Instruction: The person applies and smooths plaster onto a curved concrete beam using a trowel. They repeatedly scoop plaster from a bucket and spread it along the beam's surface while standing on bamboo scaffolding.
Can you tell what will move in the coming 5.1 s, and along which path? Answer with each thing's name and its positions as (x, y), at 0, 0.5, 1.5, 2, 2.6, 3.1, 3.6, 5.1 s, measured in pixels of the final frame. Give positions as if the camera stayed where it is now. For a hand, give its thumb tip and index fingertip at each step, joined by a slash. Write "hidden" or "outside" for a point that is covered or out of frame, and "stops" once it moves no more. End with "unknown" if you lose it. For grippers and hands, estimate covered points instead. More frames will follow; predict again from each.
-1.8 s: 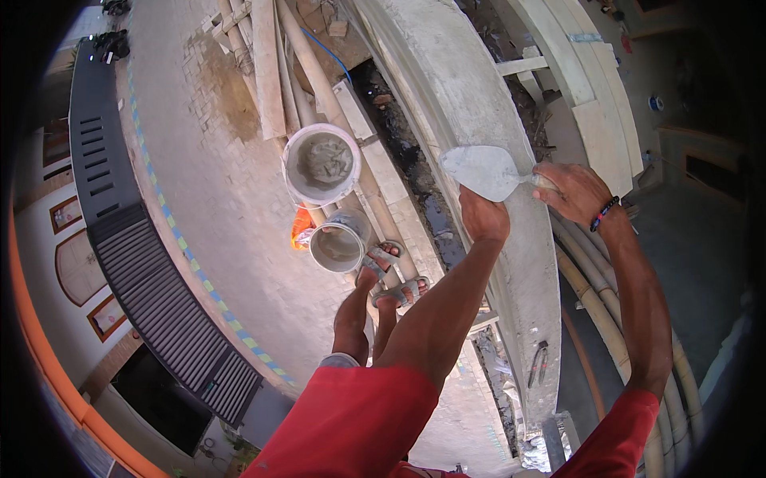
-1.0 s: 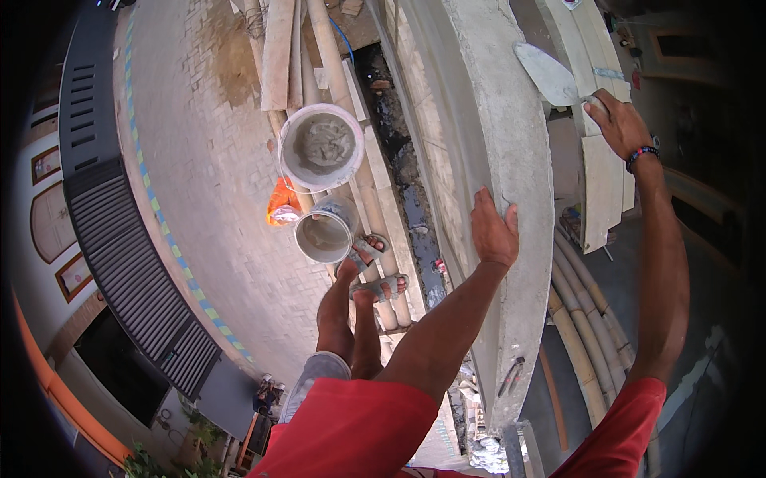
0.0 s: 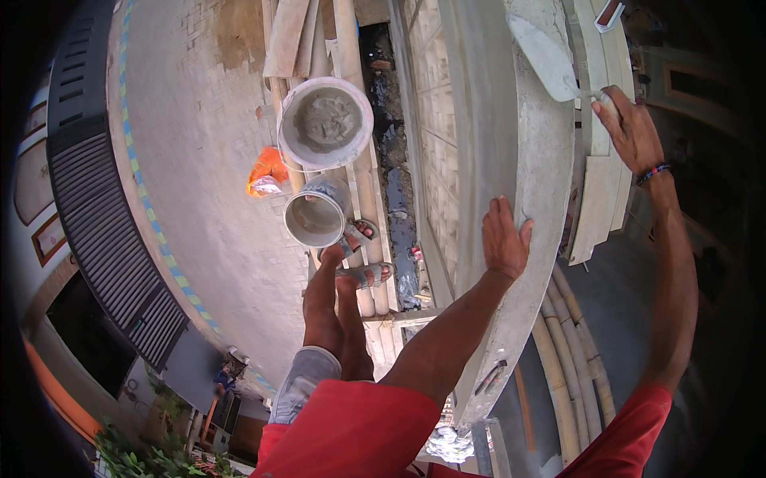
metal trowel with wooden handle: (555, 72) (522, 93) (611, 64) (598, 135) (597, 139) (594, 138) (583, 48) (618, 77)
left hand: (527, 222)/(501, 196) (529, 222)/(503, 197) (530, 227)/(502, 202) (525, 224)/(497, 201) (510, 41)/(469, 28) (511, 36)/(488, 44) (502, 43)/(482, 51) (492, 41)/(472, 52)
right hand: (595, 104)/(604, 100) (569, 106)/(582, 97) (628, 91)/(638, 94) (573, 160)/(578, 157) (564, 167)/(574, 156) (571, 158)/(567, 155) (558, 50)/(550, 58) (594, 65)/(585, 67)

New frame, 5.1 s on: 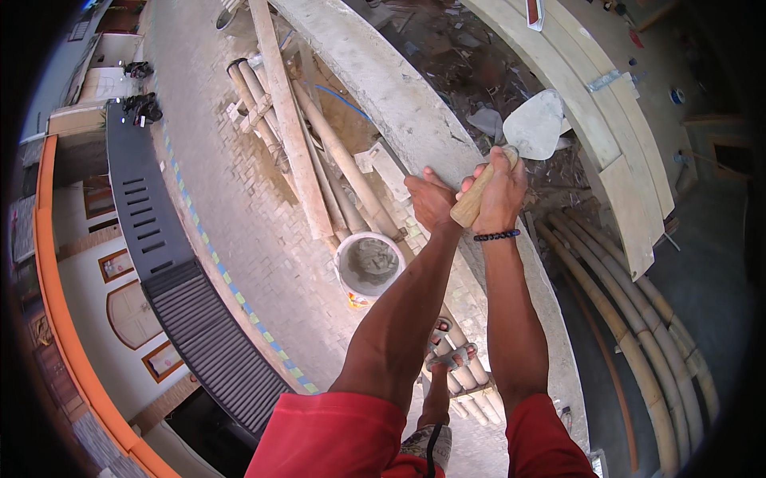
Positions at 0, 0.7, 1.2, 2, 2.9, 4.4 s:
metal trowel with wooden handle: (527, 133) (482, 116) (458, 111) (445, 101) (453, 113) (509, 121)
left hand: (429, 168)/(423, 185) (437, 168)/(428, 184) (445, 167)/(433, 180) (424, 172)/(432, 179) (440, 167)/(432, 184) (430, 167)/(423, 187)
right hand: (496, 148)/(492, 155) (454, 143)/(455, 152) (439, 142)/(442, 150) (426, 129)/(429, 136) (433, 148)/(437, 153) (482, 159)/(477, 159)

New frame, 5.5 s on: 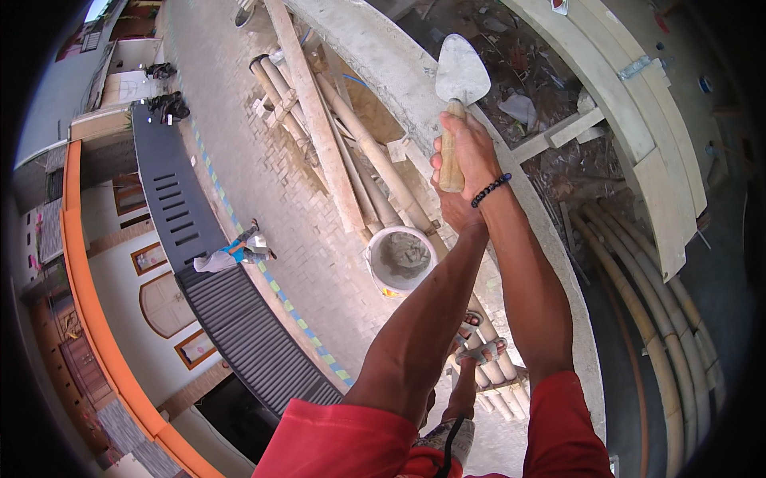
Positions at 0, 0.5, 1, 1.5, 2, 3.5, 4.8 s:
metal trowel with wooden handle: (461, 84) (467, 78) (452, 72) (498, 98) (438, 77) (439, 71) (588, 188)
left hand: (481, 166)/(448, 175) (482, 170)/(449, 173) (464, 174)/(455, 180) (471, 167)/(459, 178) (463, 168)/(456, 181) (464, 163)/(457, 178) (544, 183)/(526, 157)
right hand: (442, 111)/(442, 119) (444, 108)/(445, 113) (439, 101)/(442, 107) (544, 149)/(549, 134) (476, 63)/(483, 58) (495, 69)/(481, 56) (559, 196)/(564, 184)

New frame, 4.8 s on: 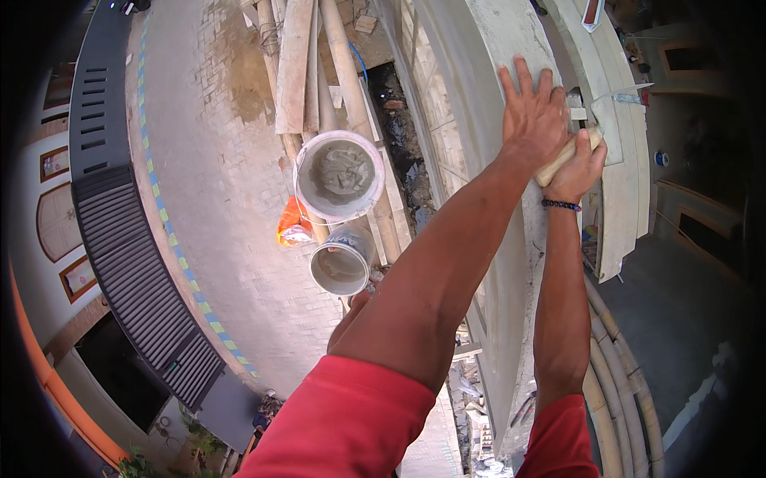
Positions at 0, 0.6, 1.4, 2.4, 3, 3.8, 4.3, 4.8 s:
metal trowel with wooden handle: (610, 134) (521, 101) outside outside (596, 197) (604, 187) (607, 186) (594, 211)
left hand: (570, 115)/(557, 86) (581, 145)/(576, 118) (585, 160)/(579, 131) (580, 164)/(574, 136) (578, 164)/(572, 134) (609, 156)/(605, 120) (350, 20)/outside (308, 198)/(297, 203)
right hand: (584, 130)/(584, 126) (570, 122)/(576, 106) (561, 4)/(578, 7) outside (576, 221)/(588, 217) (576, 212)/(587, 205) (579, 210)/(590, 200) (589, 209)/(591, 205)

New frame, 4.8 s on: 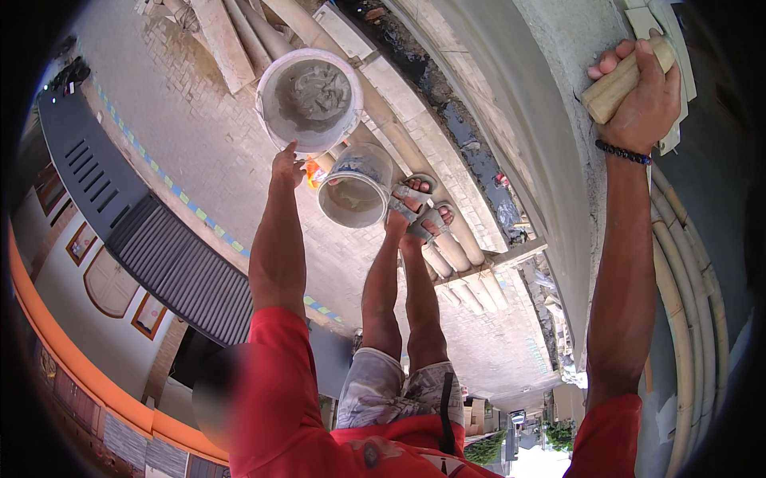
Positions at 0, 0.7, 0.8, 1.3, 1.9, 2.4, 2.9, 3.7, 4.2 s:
metal trowel with wooden handle: (646, 48) (631, 65) (610, 75) (593, 116) (604, 86) outside outside (595, 15) (603, 64)
pinkish-white bucket of plaster: (310, 100) (373, 116) (402, 151) (472, 268) (449, 261) stops
left hand: (293, 139)/(289, 147) (331, 156)/(327, 154) (352, 176)/(348, 172) (455, 258)/(458, 252) (443, 255)/(445, 239) (413, 60)/(380, 51) outside outside outside
right hand: (639, 45)/(639, 41) (638, 42)/(637, 38) (633, 36)/(634, 32) (646, 37)/(638, 29) (650, 43)/(641, 31) (608, 36)/(619, 30) (577, 39)/(593, 33) (563, 63)/(585, 55) (560, 111)/(571, 99)

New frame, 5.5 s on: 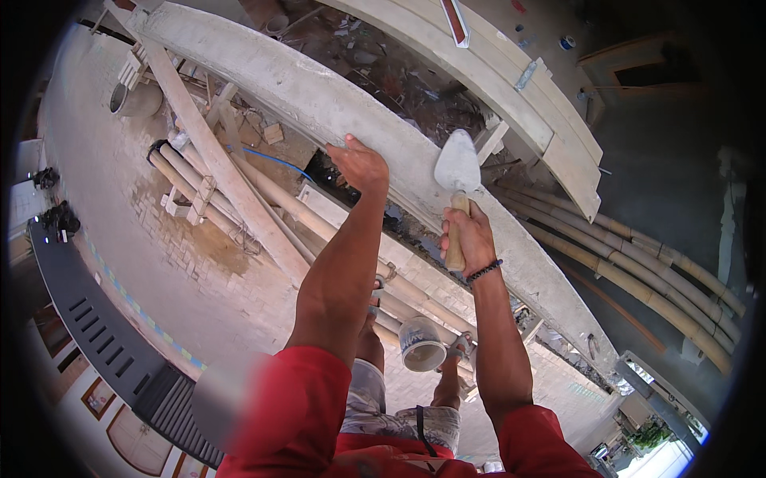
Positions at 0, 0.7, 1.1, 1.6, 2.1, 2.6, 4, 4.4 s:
metal trowel with wooden handle: (457, 174) (424, 147) (399, 134) (489, 156) (471, 144) (426, 131) (516, 230) (438, 170)
left hand: (347, 135)/(328, 144) (346, 141)/(326, 150) (345, 145)/(326, 150) (349, 143)/(328, 148) (340, 145)/(331, 154) (338, 144)/(326, 156) (331, 140)/(323, 154) (332, 135)/(325, 152)
right hand: (453, 214)/(457, 213) (416, 190)/(418, 191) (392, 177)/(399, 177) (429, 175)/(436, 176) (428, 173)/(438, 173) (400, 164)/(409, 162) (478, 252)/(482, 246) (432, 227)/(431, 219)

